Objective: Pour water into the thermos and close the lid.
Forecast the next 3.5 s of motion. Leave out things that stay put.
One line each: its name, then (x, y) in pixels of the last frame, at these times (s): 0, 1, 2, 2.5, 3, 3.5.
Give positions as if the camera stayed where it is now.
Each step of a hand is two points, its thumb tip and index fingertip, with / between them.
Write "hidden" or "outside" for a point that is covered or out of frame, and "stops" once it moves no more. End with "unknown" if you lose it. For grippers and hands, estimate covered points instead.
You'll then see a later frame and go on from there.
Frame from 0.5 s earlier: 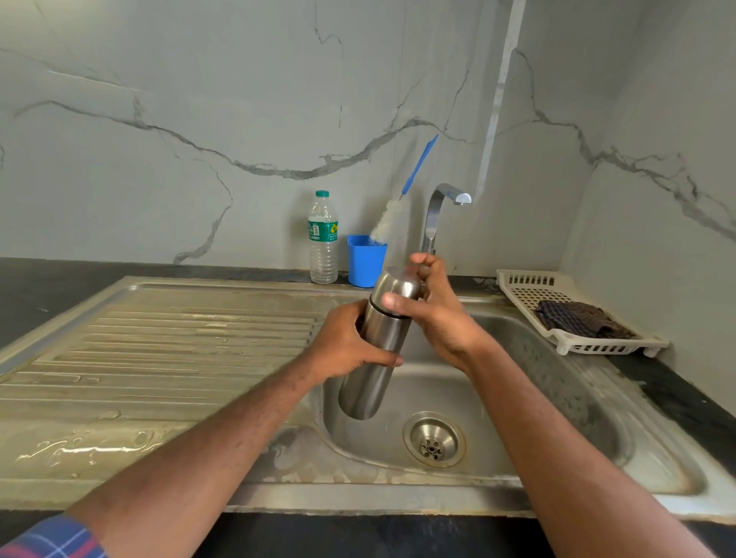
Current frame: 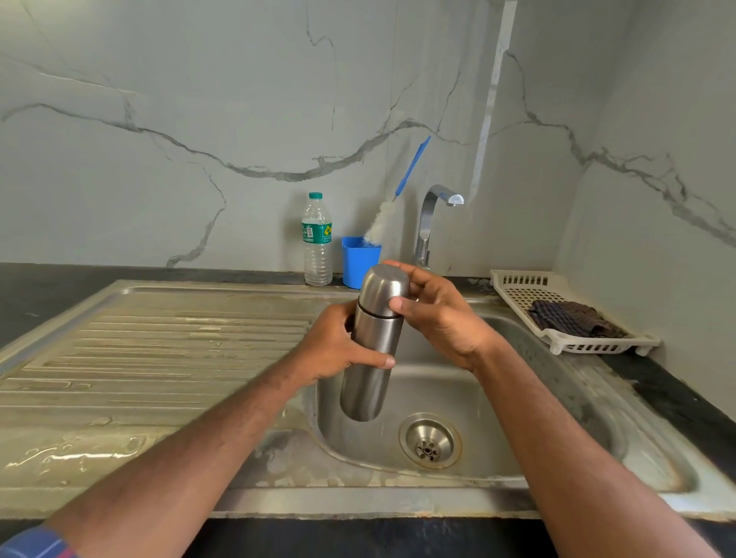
stainless steel thermos: (370, 361) (384, 359) (329, 295) (268, 255) (265, 253) (259, 262)
steel thermos cup lid: (384, 289) (397, 285) (312, 223) (252, 193) (254, 193) (250, 199)
left hand: (394, 362)/(383, 318) (407, 357)/(398, 316) (351, 279)/(324, 261) (290, 238)/(259, 224) (289, 239)/(258, 222) (282, 253)/(253, 229)
right hand: (387, 307)/(380, 272) (389, 289)/(383, 261) (366, 291)/(376, 267) (320, 285)/(324, 278) (333, 293)/(336, 286) (332, 298)/(333, 292)

